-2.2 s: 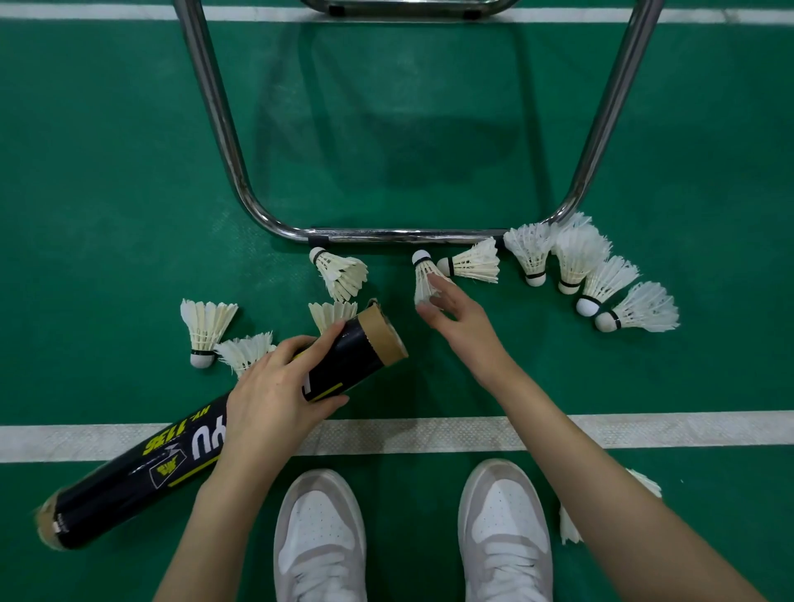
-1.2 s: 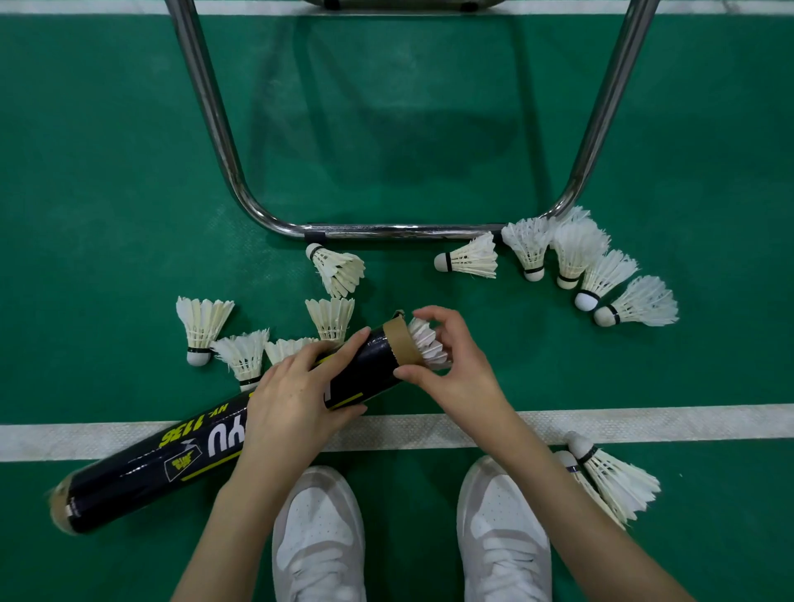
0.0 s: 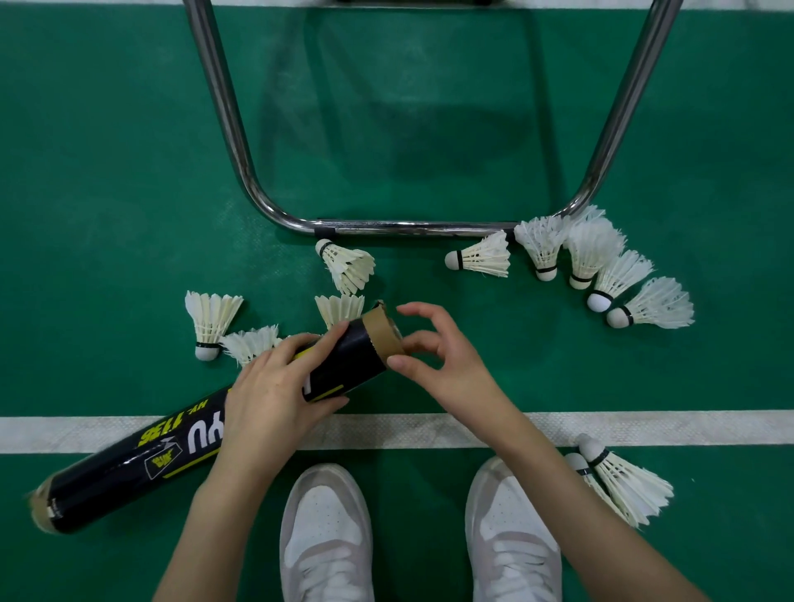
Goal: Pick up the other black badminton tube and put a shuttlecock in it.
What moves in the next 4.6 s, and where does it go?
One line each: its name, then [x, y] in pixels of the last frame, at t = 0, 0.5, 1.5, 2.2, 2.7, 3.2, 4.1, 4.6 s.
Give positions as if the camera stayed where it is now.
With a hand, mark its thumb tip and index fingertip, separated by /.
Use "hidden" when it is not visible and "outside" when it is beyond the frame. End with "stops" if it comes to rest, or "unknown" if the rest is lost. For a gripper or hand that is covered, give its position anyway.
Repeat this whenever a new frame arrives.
black shuttlecock tube with taped ends: [217, 425] [150, 435] [173, 434] [191, 428] [195, 428] [164, 428] [56, 434] [56, 428]
white feather shuttlecock: [340, 312] [340, 312] [365, 313] [374, 331] hidden hidden hidden hidden
left hand: [341, 403]/[341, 323] [282, 404]/[274, 322] [305, 402]/[297, 321] [320, 407]/[315, 322] [323, 407]/[320, 322] [300, 401]/[289, 319] [191, 391]/[154, 310] [193, 394]/[157, 307]
right hand: [387, 358]/[396, 311] [356, 321]/[351, 282] [366, 319]/[360, 317] [348, 363]/[363, 338] [352, 358]/[357, 339] [340, 348]/[338, 334] [260, 297]/[242, 281] [244, 310]/[239, 310]

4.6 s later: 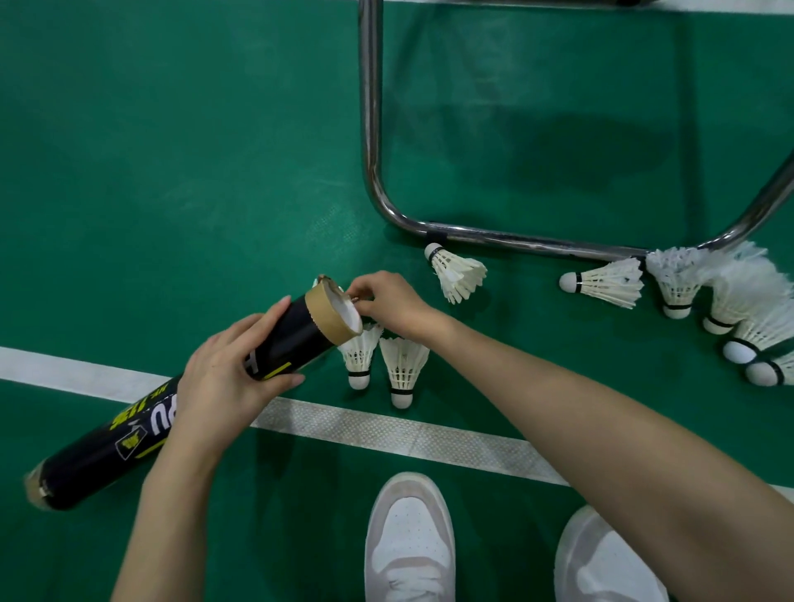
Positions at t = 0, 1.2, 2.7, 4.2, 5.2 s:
black shuttlecock tube with taped ends: [192, 397] [304, 394] [232, 412] [312, 406] [317, 413]
white feather shuttlecock: [403, 369] [403, 369] [416, 382] [499, 373] hidden
left hand: [303, 382]/[286, 295] [413, 400]/[420, 312] [336, 419]/[341, 334] [414, 426]/[432, 340] [420, 435]/[443, 349]
right hand: [350, 305]/[345, 304] [451, 369]/[479, 344] [424, 377]/[423, 361] [457, 405]/[485, 386] [464, 407]/[485, 392]

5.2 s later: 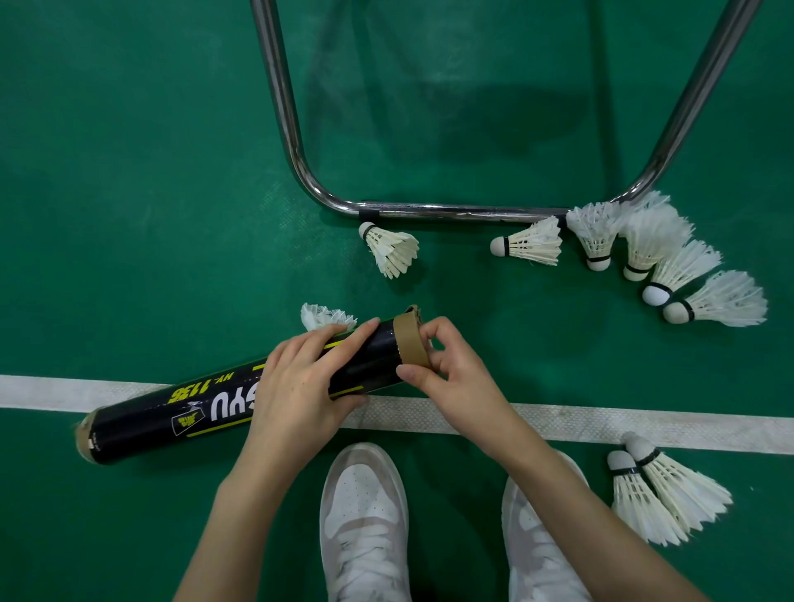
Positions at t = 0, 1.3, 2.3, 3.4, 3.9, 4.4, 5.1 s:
black shuttlecock tube with taped ends: [254, 390] [158, 391] [263, 369] [273, 370] [273, 371] [248, 359] [234, 356]
frayed white feather shuttlecock: [326, 319] [331, 340] [452, 322] [441, 334] hidden hidden hidden
left hand: [363, 402]/[371, 317] [268, 389]/[258, 312] [363, 383]/[372, 308] [372, 385]/[383, 309] [372, 386]/[386, 309] [348, 369]/[353, 291] [335, 364]/[337, 286]
right hand: [394, 368]/[410, 351] [344, 343]/[344, 333] [460, 319]/[464, 331] [409, 365]/[428, 348] [410, 362]/[421, 350] [415, 294]/[413, 283] [401, 256]/[399, 236]

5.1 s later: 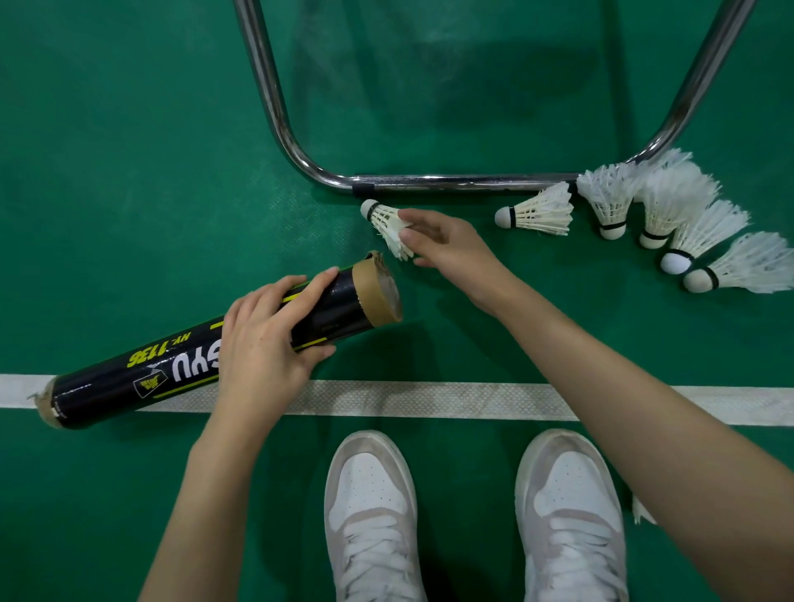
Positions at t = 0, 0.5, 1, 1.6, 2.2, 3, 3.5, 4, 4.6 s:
black shuttlecock tube with taped ends: [221, 349] [249, 352] [280, 347] [290, 351] [293, 353] [313, 340] [357, 153] hidden hidden
white feather shuttlecock: [390, 227] [459, 283] [481, 305] [490, 307] [485, 309] hidden hidden hidden hidden
left hand: [332, 353]/[330, 269] [360, 358]/[364, 277] [392, 356]/[405, 276] [402, 364]/[417, 282] [406, 366]/[420, 285] [423, 349]/[431, 252] [562, 192]/outside unknown
right hand: [399, 233]/[396, 212] [447, 305]/[468, 278] [431, 326]/[468, 281] [448, 327]/[489, 272] [453, 331]/[479, 279] [477, 292]/[487, 213] unknown

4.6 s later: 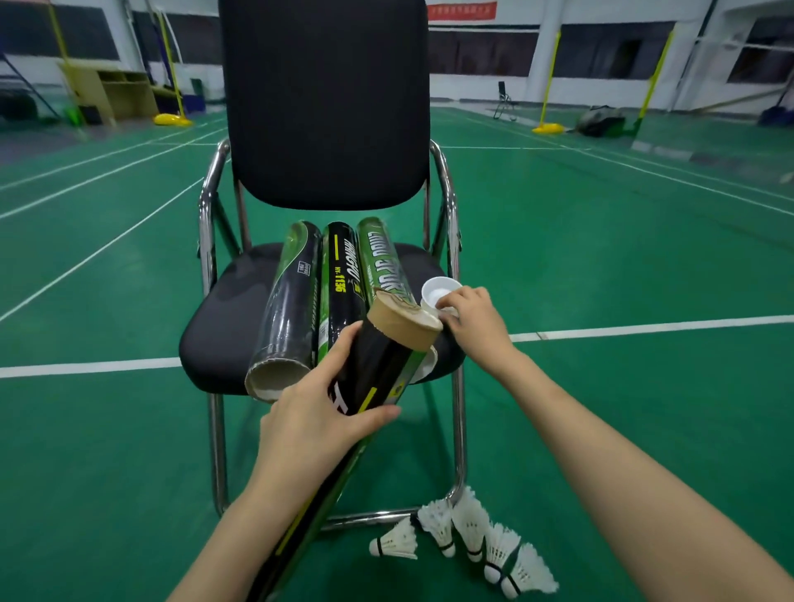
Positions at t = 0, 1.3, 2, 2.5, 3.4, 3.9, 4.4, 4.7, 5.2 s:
black shuttlecock tube with taped ends: [333, 453] outside outside outside outside outside [280, 597] outside hidden
white plastic tube cap: [439, 293] [351, 294] [321, 367] [312, 400] [326, 423] [274, 321] [254, 237] [226, 275] hidden
left hand: [411, 413]/[362, 313] [376, 467]/[298, 332] [360, 562]/[279, 381] [342, 596]/[282, 415] [338, 567]/[291, 403] [211, 300]/[345, 337] [222, 232]/[307, 254] [202, 260]/[292, 284] unknown
right hand: [443, 309]/[440, 304] [366, 302]/[353, 304] [281, 495]/[241, 273] [271, 468]/[233, 321] [283, 459]/[277, 358] [327, 278]/[306, 271] [308, 211]/[288, 181] [285, 251]/[267, 230] unknown

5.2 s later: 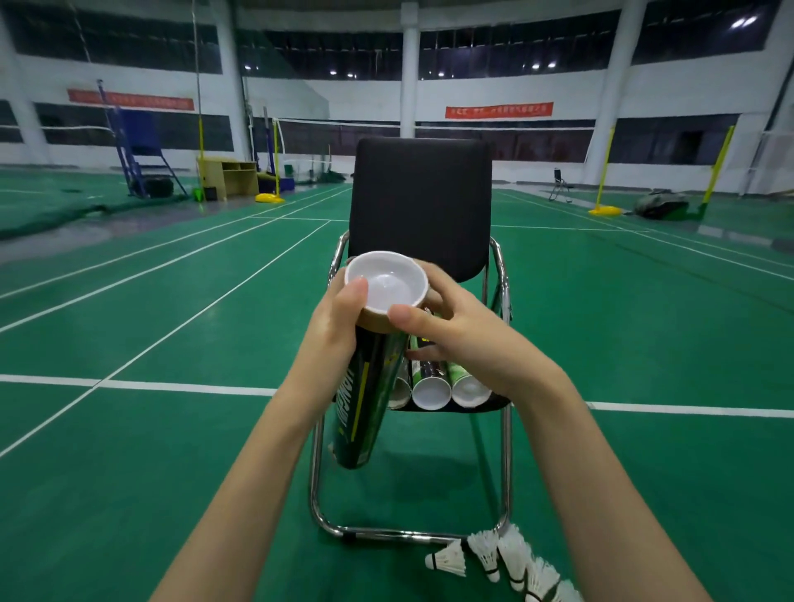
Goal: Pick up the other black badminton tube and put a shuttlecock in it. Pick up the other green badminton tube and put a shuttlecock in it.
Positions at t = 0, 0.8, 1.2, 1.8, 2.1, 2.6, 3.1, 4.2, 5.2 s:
black shuttlecock tube with taped ends: [368, 379] [351, 327] [357, 334] [357, 331] [357, 331] [357, 331] [357, 331] [357, 331] hidden
green shuttlecock tube: [401, 379] [401, 379] [401, 379] [363, 316] [387, 306] [430, 329] [408, 397] [366, 555] [343, 583]
white plastic tube cap: [386, 281] [361, 349] [350, 382] [348, 376] [348, 376] [348, 376] [348, 376] [348, 376] hidden
left hand: [369, 274]/[395, 270] [356, 373]/[356, 315] [337, 381]/[359, 352] [395, 415]/[383, 348] [431, 391]/[417, 320] [456, 374]/[451, 299] [465, 452]/[478, 386] [422, 588]/[423, 517] outside/[403, 544]
right hand: [384, 308]/[384, 260] [363, 381]/[358, 319] [387, 391]/[370, 345] [402, 359]/[385, 347] [439, 353]/[424, 320] [466, 360]/[471, 322] [464, 457]/[472, 393] [456, 550]/[458, 528] [457, 565]/[455, 539]

